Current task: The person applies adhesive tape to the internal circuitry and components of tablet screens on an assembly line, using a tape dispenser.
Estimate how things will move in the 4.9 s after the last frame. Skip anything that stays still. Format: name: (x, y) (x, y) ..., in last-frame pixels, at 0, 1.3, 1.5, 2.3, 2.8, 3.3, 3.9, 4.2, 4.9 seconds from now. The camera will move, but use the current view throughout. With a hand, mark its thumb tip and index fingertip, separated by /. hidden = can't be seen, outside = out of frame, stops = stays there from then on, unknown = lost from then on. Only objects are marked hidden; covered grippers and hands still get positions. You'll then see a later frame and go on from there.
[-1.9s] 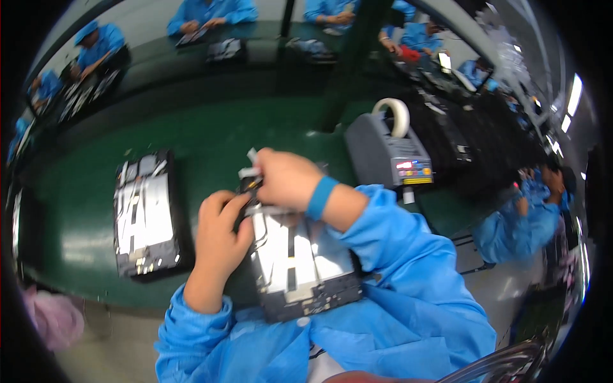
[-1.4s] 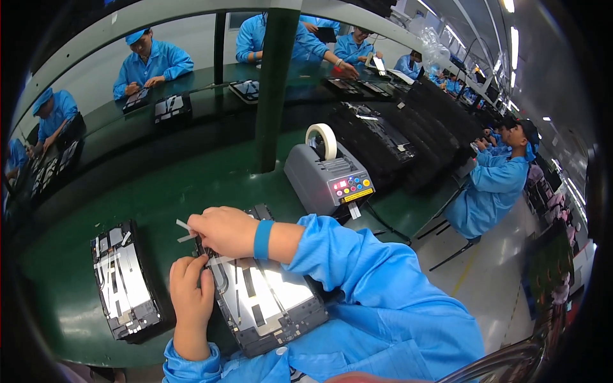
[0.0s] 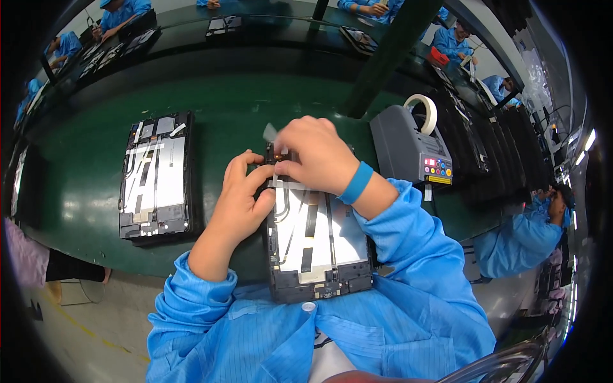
tablet screen assembly: (316, 223) (317, 223) (316, 223) (332, 219) (314, 219) (314, 221) (313, 224) (315, 221) (305, 216)
strip of white tape: (278, 167) (284, 156) (284, 156) (284, 156) hidden hidden hidden hidden (281, 155)
strip of white tape: (271, 133) (292, 115) (283, 144) (338, 233) (374, 152) (345, 124) (334, 170) (337, 165) (332, 164)
left hand: (267, 193)/(273, 171) (267, 194)/(276, 173) (265, 193)/(276, 171) (338, 238)/(337, 227) (332, 181)/(345, 169) (320, 182)/(335, 167) (328, 176)/(331, 165) (337, 171)/(329, 166) (248, 194)/(255, 180)
right hand: (280, 165)/(284, 152) (295, 154)/(293, 141) (306, 166)/(286, 159) (351, 233)/(354, 225) (371, 180)/(378, 161) (339, 159)/(347, 136) (344, 164)/(347, 165) (342, 164)/(348, 165) (336, 232)/(351, 192)

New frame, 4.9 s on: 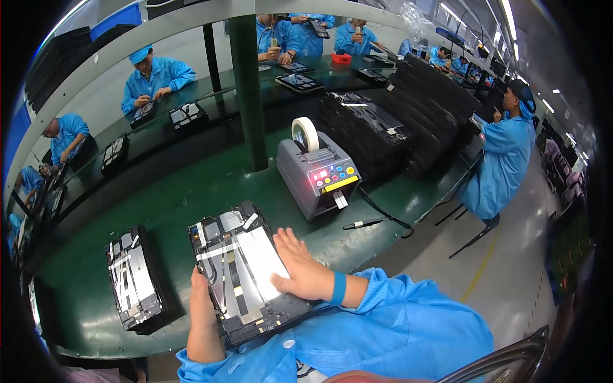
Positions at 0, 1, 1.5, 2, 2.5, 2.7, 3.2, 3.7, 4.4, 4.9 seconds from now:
tablet screen assembly: (245, 271) (128, 290) (129, 280) stops
strip of white tape: (201, 234) (99, 263) (103, 250) stops
strip of white tape: (250, 221) (127, 247) (133, 238) stops
strip of white tape: hidden (323, 205) (323, 205) (336, 200) (325, 211) (259, 289) (244, 292) (201, 233) (198, 231) (206, 251)
strip of white tape: hidden (325, 203) (325, 203) (340, 198) (329, 207) (264, 284) (241, 279) (200, 221) (192, 218) (188, 241)
left hand: (197, 271)/(203, 258) (106, 297)/(97, 277) (110, 284)/(101, 267) (214, 302)/(192, 277) (215, 296)/(201, 272) (257, 305)/(247, 280) (246, 300)/(242, 299) (211, 268)/(204, 257) (214, 269)/(209, 256) (216, 269)/(212, 252)
right hand: (267, 274)/(275, 236) (269, 302)/(250, 285) (277, 302)/(267, 294) (345, 206)/(352, 201) (326, 222)/(323, 231) (278, 291)/(280, 287) (254, 299)/(256, 288) (226, 249)/(217, 231) (221, 238)/(214, 226) (217, 244)/(214, 238)

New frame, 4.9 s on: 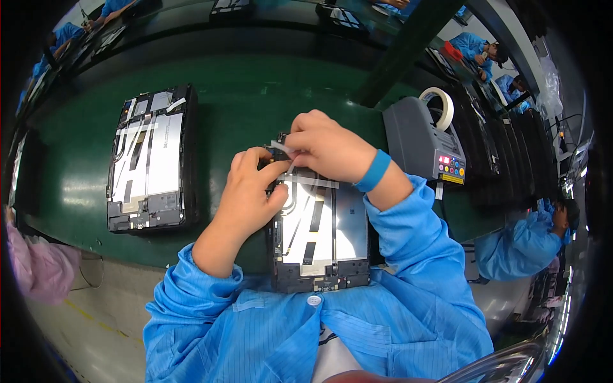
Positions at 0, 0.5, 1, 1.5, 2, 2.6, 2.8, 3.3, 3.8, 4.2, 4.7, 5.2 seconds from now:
tablet screen assembly: (319, 214) (320, 214) (320, 212) (321, 212) (322, 212) (325, 212) (325, 212) (309, 213) (298, 219) stops
strip of white tape: (290, 167) (291, 162) (296, 152) (296, 149) (296, 149) (296, 149) (296, 149) (296, 149) hidden hidden hidden hidden
strip of white tape: (281, 146) (298, 134) (299, 133) (308, 103) (296, 157) (337, 238) (366, 223) (374, 165) (350, 159) (338, 127) (334, 127) (332, 165)
left hand: (278, 189)/(283, 166) (277, 189)/(282, 166) (280, 189)/(287, 166) (278, 187)/(286, 165) (280, 186)/(287, 162) (320, 242)/(313, 229) (342, 226)/(333, 227) (353, 185)/(361, 169) (318, 183)/(327, 165) (313, 186)/(322, 160) (319, 195)/(328, 168) (315, 191)/(325, 164)
right hand: (295, 161)/(296, 152) (295, 156)/(298, 148) (300, 152)/(307, 151) (310, 147)/(312, 135) (314, 168)/(300, 161) (332, 240)/(334, 234) (355, 229)/(357, 216) (359, 191)/(367, 174) (339, 197)/(348, 166) (327, 163)/(336, 136) (329, 166)/(331, 136) (342, 158)/(344, 158)

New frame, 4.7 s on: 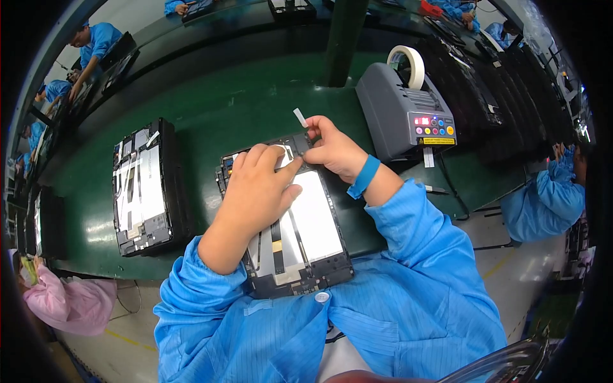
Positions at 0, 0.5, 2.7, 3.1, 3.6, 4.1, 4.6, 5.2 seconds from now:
tablet screen assembly: (285, 216) (285, 216) (133, 188) stops
tablet screen assembly: hidden hidden (279, 223) (279, 223) (291, 212) (288, 211) (288, 211) (295, 215)
strip of white tape: (301, 118) (305, 156) (146, 130) stops
strip of white tape: hidden (425, 159) (425, 159) (425, 159) (425, 155) (304, 246) (264, 204) (229, 166)
strip of white tape: hidden (430, 158) (430, 158) (430, 158) (431, 155) (308, 241) (261, 183) (228, 154)
left hand: (294, 190)/(297, 161) (291, 186)/(294, 157) (78, 223)/(102, 181) (218, 274)/(191, 218) (269, 236)/(243, 191) (302, 252)/(297, 247) (251, 211)/(246, 191) (249, 202)/(246, 191)
right hand: (303, 158)/(302, 127) (310, 148)/(315, 146) (160, 196)/(173, 142) (372, 184)/(374, 169) (430, 158)/(420, 165) (311, 248)/(314, 246) (273, 198)/(277, 192) (249, 168)/(243, 158)

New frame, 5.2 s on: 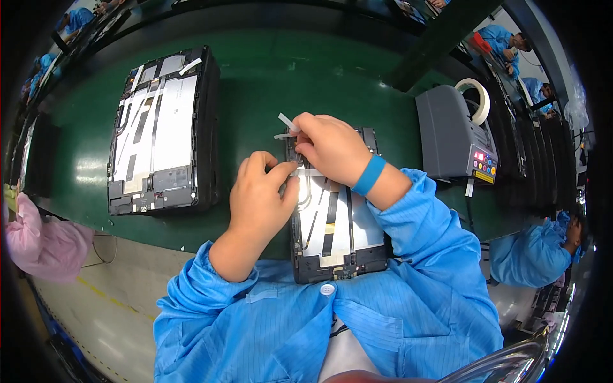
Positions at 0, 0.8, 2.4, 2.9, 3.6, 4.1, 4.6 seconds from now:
tablet screen assembly: (336, 206) (337, 206) (336, 206) (337, 206) (336, 206) (351, 206) (335, 209)
strip of white tape: (283, 136) (299, 167) hidden hidden (308, 143) stops
strip of white tape: (288, 123) (292, 155) (305, 134) (313, 130) (337, 138) (371, 237) (386, 182)
left hand: (292, 181)/(292, 168) (290, 181)/(297, 163) (289, 182)/(297, 157) (289, 180)/(299, 157) (295, 180)/(304, 157) (350, 239)/(345, 236) (374, 161)/(383, 141)
right hand: (302, 144)/(300, 131) (307, 158)/(307, 151) (322, 151)/(309, 142) (317, 158)/(312, 144) (340, 163)/(333, 150) (362, 239)/(359, 233) (378, 192)/(381, 187)

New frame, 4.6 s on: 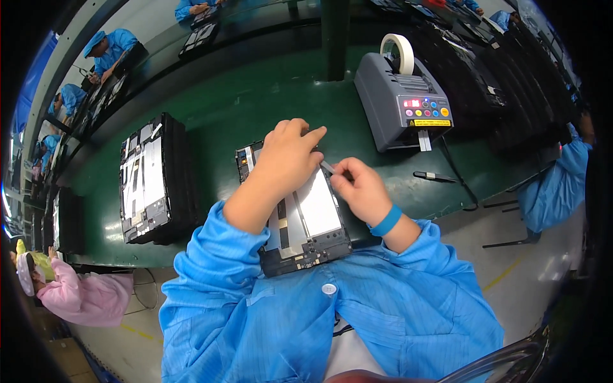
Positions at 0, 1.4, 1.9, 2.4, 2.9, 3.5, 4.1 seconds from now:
tablet screen assembly: (292, 206) (281, 211) (281, 211) (283, 213) (282, 210) (147, 175) (140, 173)
strip of white tape: (249, 159) hidden hidden hidden (234, 174) (102, 131) hidden
strip of white tape: (328, 168) (293, 124) (293, 140) (294, 161) (292, 160) (147, 101) (154, 123)
left hand: (315, 154)/(318, 133) (285, 182)/(288, 163) (282, 178)/(285, 162) (286, 167)/(284, 162) (263, 212)/(232, 179) (87, 229)/(114, 179) (101, 198)/(107, 182)
right hand: (331, 180)/(335, 175) (296, 159)/(297, 130) (300, 149)/(300, 137) (296, 161)/(304, 158) (315, 191)/(324, 170) (176, 186)/(199, 129) (158, 199)/(173, 153)

